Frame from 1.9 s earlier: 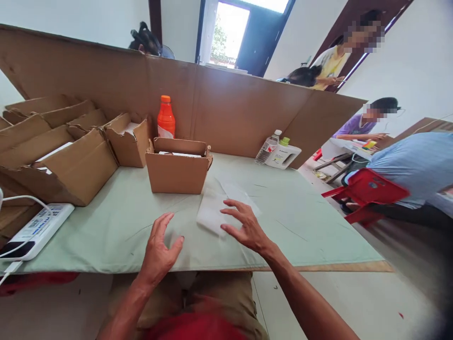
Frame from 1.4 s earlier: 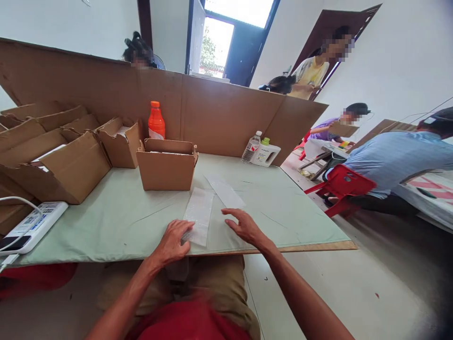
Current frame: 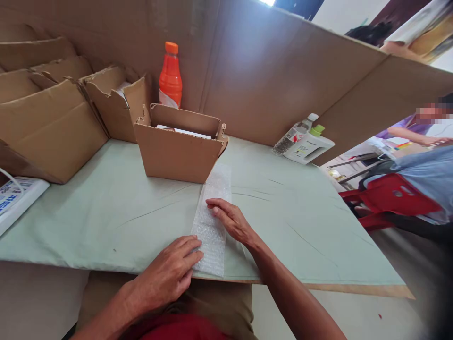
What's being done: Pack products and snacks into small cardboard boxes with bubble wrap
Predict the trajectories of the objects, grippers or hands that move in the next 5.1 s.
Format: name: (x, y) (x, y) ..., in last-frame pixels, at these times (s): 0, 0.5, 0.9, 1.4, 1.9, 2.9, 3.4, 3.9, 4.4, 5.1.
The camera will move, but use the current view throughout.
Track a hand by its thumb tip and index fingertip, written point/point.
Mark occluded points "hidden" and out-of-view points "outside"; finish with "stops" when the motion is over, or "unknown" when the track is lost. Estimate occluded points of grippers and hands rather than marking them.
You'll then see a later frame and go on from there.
bubble wrap strip: (212, 225) (213, 222) (221, 202) (220, 192) (219, 208) (213, 231) (204, 236) (217, 227) (222, 212) (229, 132)
left hand: (183, 267)/(204, 259) (190, 260)/(204, 260) (205, 215)/(211, 218) (208, 217)/(215, 204) (205, 226)/(211, 216) (210, 237)/(207, 223) (202, 232)/(197, 224) (205, 239)/(194, 208) (189, 197)/(192, 174) (163, 153)/(167, 136)
right hand: (215, 209)/(205, 204) (210, 215)/(206, 214) (246, 205)/(233, 202) (220, 223)/(213, 217) (224, 245)/(218, 233) (220, 245)/(215, 232) (218, 240)/(214, 237) (222, 229)/(213, 225) (237, 209)/(235, 203) (233, 117)/(236, 119)

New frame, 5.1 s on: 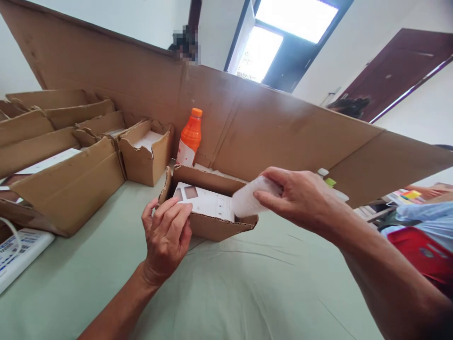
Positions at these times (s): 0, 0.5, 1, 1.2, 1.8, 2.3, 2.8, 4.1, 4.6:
open cardboard box with white product: (207, 208) (207, 208) (204, 206) (202, 205) (203, 206) (206, 207) (121, 203) (108, 189) (108, 189)
bubble wrap strip: (251, 197) (246, 197) (242, 200) (232, 197) (232, 207) (145, 166) stops
left hand: (184, 218)/(193, 206) (183, 223)/(192, 207) (186, 223)/(193, 207) (185, 222)/(193, 207) (183, 224)/(191, 207) (175, 227)/(164, 204) (125, 271)/(91, 250) (170, 201)/(170, 198) (162, 203)/(166, 194)
right hand: (260, 190)/(264, 192) (250, 187)/(251, 191) (250, 192)/(250, 194) (237, 192)/(237, 191) (239, 199)/(236, 205) (229, 231)/(227, 225) (161, 210)/(164, 187) (175, 223)/(167, 221) (126, 153)/(125, 155)

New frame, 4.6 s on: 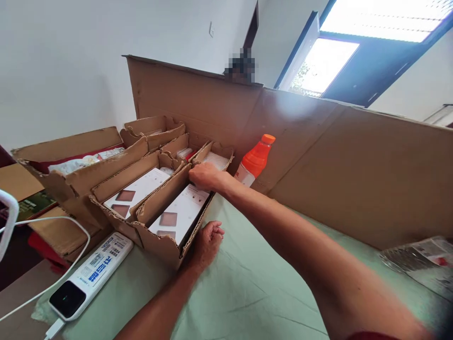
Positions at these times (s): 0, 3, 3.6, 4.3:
small bubble wrap roll: (183, 153) (190, 131) (261, 198) hidden
bubble wrap wad: (167, 172) (167, 172) (167, 172) (169, 163)
right hand: (197, 180)/(194, 180) (201, 134)/(198, 134) (264, 194)/(259, 193) (181, 155)/(176, 157)

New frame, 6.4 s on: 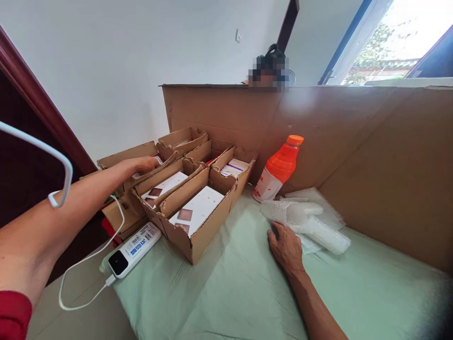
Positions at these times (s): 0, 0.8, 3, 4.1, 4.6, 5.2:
bubble wrap sheet: (152, 164) (319, 210) stops
long bubble wrap strip: hidden hidden (202, 138) (342, 213) (311, 221) (313, 226)
left hand: (167, 156)/(162, 154) (268, 160)/(264, 143) (189, 138)/(191, 137) (357, 187)/(352, 185) (304, 242)/(307, 220) (300, 244)/(298, 216)
right hand: (270, 230)/(268, 225) (275, 232)/(270, 231) (274, 234)/(270, 226) (273, 232)/(266, 229) (266, 228)/(263, 216) (259, 236)/(254, 233)

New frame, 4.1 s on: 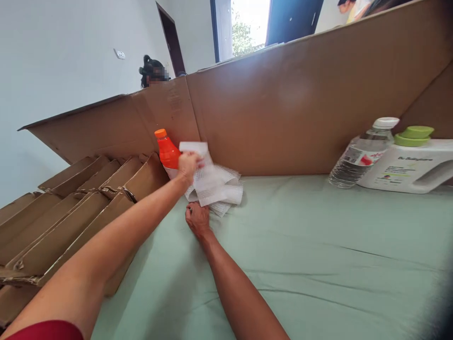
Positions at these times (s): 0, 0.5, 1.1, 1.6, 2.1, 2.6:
open cardboard box with white product: (88, 250) (88, 250) (88, 250) (80, 246) (171, 297) (199, 273)
long bubble wrap strip: (202, 172) (196, 187) (193, 191) (178, 200) stops
left hand: (203, 149)/(204, 148) (204, 205)/(202, 187) (196, 209)/(193, 188) (71, 253)/(89, 228) outside outside/(144, 282)
right hand: (189, 210)/(186, 210) (181, 210)/(178, 201) (179, 220)/(177, 219) (175, 246)/(172, 244) outside/(244, 320) outside/(240, 312)

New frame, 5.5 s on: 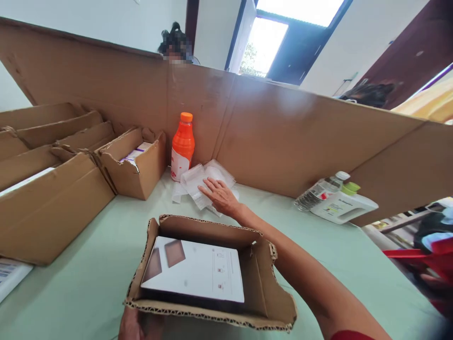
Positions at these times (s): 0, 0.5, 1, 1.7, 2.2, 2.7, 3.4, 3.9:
open cardboard box with white product: hidden (210, 273) (193, 266) (193, 289) stops
long bubble wrap strip: (197, 184) (209, 152) (309, 173) (273, 296) (267, 329) outside outside outside
right hand: (212, 198)/(198, 189) (232, 139)/(224, 144) (338, 160)/(324, 164) outside/(264, 335) outside outside outside outside

